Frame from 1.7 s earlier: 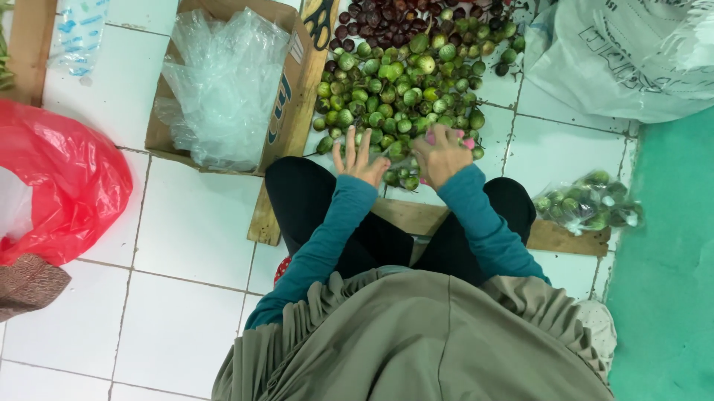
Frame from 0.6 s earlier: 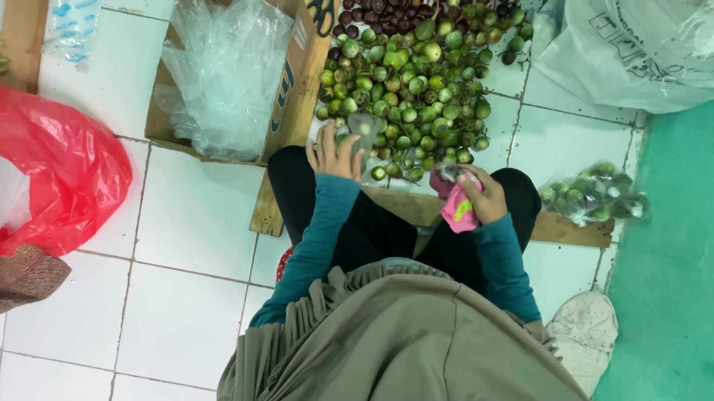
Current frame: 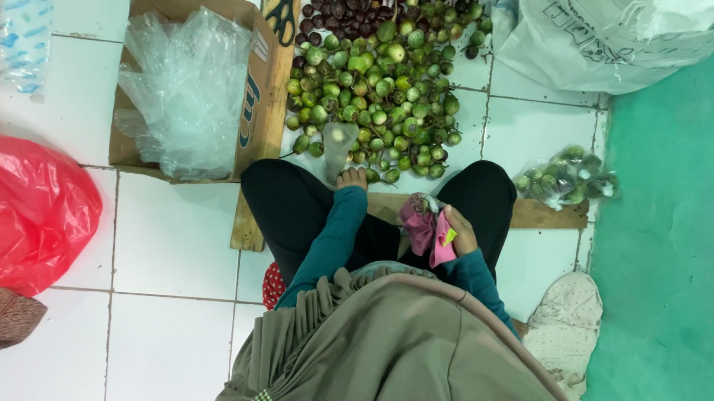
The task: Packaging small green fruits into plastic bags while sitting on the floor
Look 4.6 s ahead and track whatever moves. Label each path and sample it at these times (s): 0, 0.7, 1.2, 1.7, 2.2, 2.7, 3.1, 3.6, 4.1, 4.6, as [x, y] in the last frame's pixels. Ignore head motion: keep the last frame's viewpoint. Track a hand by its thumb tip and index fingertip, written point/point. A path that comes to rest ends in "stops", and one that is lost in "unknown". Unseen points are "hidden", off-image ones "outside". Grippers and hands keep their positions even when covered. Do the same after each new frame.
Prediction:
pink patterned cloth: [428, 228] [388, 201] [389, 199] [404, 193] [408, 196] [391, 205] [403, 195] [403, 206] [415, 193] [393, 218]
small clear bag with green fruits: [338, 149] [338, 149] [338, 149] [338, 149] [338, 149] [338, 149] [338, 149] [338, 149] [332, 153] [320, 150]
small round green fruit: hidden [373, 191] [377, 193] [382, 195] [378, 197] [376, 201] [383, 200] [380, 207] [347, 198] [350, 148]
left hand: [363, 172]/[360, 167] [392, 210]/[374, 175] [393, 205]/[386, 172] [387, 204]/[376, 172] [382, 207]/[372, 171] [392, 215]/[376, 177] [388, 202]/[376, 179] [376, 203]/[369, 191] [341, 194]/[331, 185] [328, 154]/[324, 138]
right hand: [443, 208]/[437, 203] [385, 178]/[390, 168] [380, 197]/[389, 178] [399, 187]/[405, 170] [409, 179]/[414, 168] [388, 187]/[394, 175] [396, 209]/[402, 187] [403, 194]/[409, 183] [377, 207]/[377, 189] [345, 155]/[352, 138]

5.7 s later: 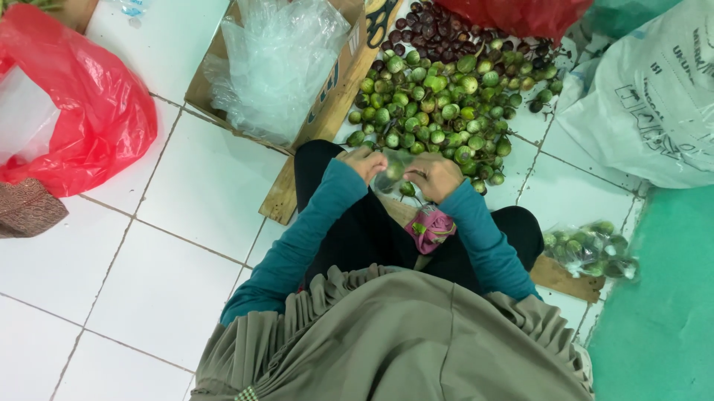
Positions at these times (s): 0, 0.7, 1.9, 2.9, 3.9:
small clear bag with green fruits: [390, 173] [394, 171] [439, 202] [440, 221] [420, 217]
left hand: [388, 167]/[375, 169] [388, 156]/[382, 144] [441, 222]/[441, 228] [451, 235]/[449, 240] [418, 228]/[412, 243]
right hand: [401, 174]/[405, 173] [409, 171]/[410, 169] [453, 212]/[470, 175] [457, 209]/[457, 214] [423, 208]/[426, 205]

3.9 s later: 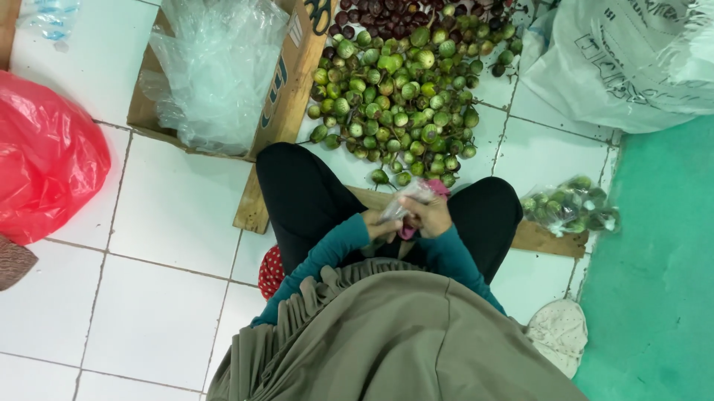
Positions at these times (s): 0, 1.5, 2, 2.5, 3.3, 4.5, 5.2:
small clear bag with green fruits: [396, 214] [376, 216] [382, 223] [394, 222] [381, 229] [376, 209] [374, 216]
left hand: [399, 221]/[396, 237] [379, 216]/[377, 231] [389, 213]/[392, 228] [399, 227]/[394, 235] [393, 224]/[394, 217] [380, 209]/[374, 202] [372, 201]/[368, 198]
right hand: [399, 201]/[403, 197] [393, 213]/[387, 188] [421, 186]/[418, 182] [390, 236]/[379, 215] [387, 211]/[384, 207] [382, 207]/[380, 202] [378, 203]/[381, 194]

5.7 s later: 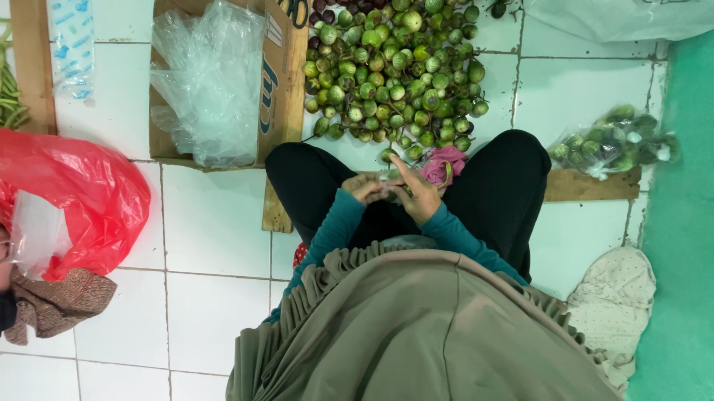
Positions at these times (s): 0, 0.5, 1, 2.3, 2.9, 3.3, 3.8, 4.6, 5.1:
small clear bag with green fruits: [389, 187] [390, 196] [382, 186] [576, 128] [583, 144] stops
left hand: [383, 182]/[381, 180] [379, 184]/[383, 176] [377, 184]/[377, 172] [575, 173]/[580, 139] [511, 141]/[506, 131] [350, 118]/[346, 116] [262, 152]/[253, 148] [260, 152]/[259, 150] [256, 145]/[258, 143]
right hand: [392, 183]/[392, 154] [385, 179]/[385, 174] [381, 173]/[380, 169] [597, 129]/[592, 126] [525, 117]/[517, 107] [358, 122]/[357, 115] [262, 162]/[258, 149] [265, 126]/[260, 124] [270, 139]/[269, 148]

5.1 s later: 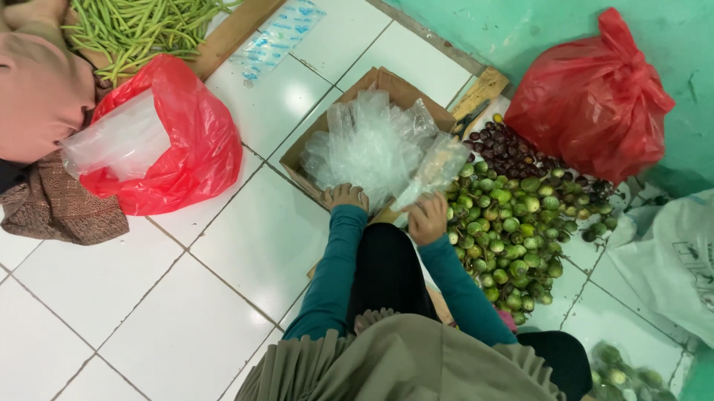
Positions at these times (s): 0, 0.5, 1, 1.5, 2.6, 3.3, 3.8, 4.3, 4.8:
pink patterned cloth: [507, 320] [507, 320] [494, 333] [511, 349] [560, 341] [541, 340] [499, 320] [487, 334] [475, 326]
empty clear plastic bag: [435, 172] [440, 205] stops
small round green fruit: hidden hidden hidden hidden hidden [512, 265] [456, 316] [480, 323] [465, 309]
left hand: [363, 191]/[360, 190] [356, 192]/[353, 189] [393, 217]/[397, 204] [502, 321]/[495, 314] [536, 266]/[534, 249] [522, 273]/[509, 258] [465, 306]/[462, 310] [482, 324]/[479, 311] [470, 314]/[463, 283]
right hand: [411, 204]/[402, 209] [456, 301]/[459, 289] [494, 324]/[505, 306] [541, 360]/[532, 341] [565, 341]/[555, 327] [568, 335]/[559, 324] [489, 321]/[496, 312] [505, 305]/[506, 305] [483, 301]/[485, 297]

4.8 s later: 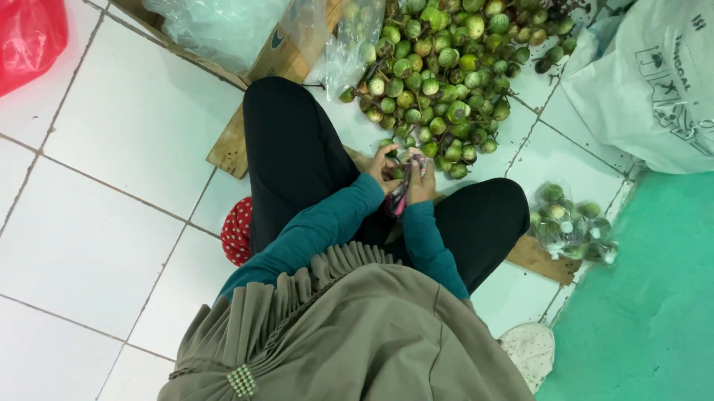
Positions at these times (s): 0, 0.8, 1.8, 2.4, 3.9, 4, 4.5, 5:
small round green fruit: [397, 172] [393, 165] [397, 174] [395, 175] [393, 170] [392, 170] [402, 168] [413, 172]
left hand: [403, 176]/[394, 144] [398, 172]/[390, 140] [399, 182]/[406, 147] [403, 182]/[408, 147] [401, 175]/[395, 153] [402, 180]/[397, 159] [408, 166]/[405, 161] [417, 163]/[415, 163]
right hand: [414, 159]/[418, 155] [433, 155]/[428, 156] [405, 158]/[411, 157] [406, 160]/[412, 161] [409, 163]/[413, 161] [403, 165]/[408, 164] [409, 165]/[415, 160] [421, 161]/[426, 163]

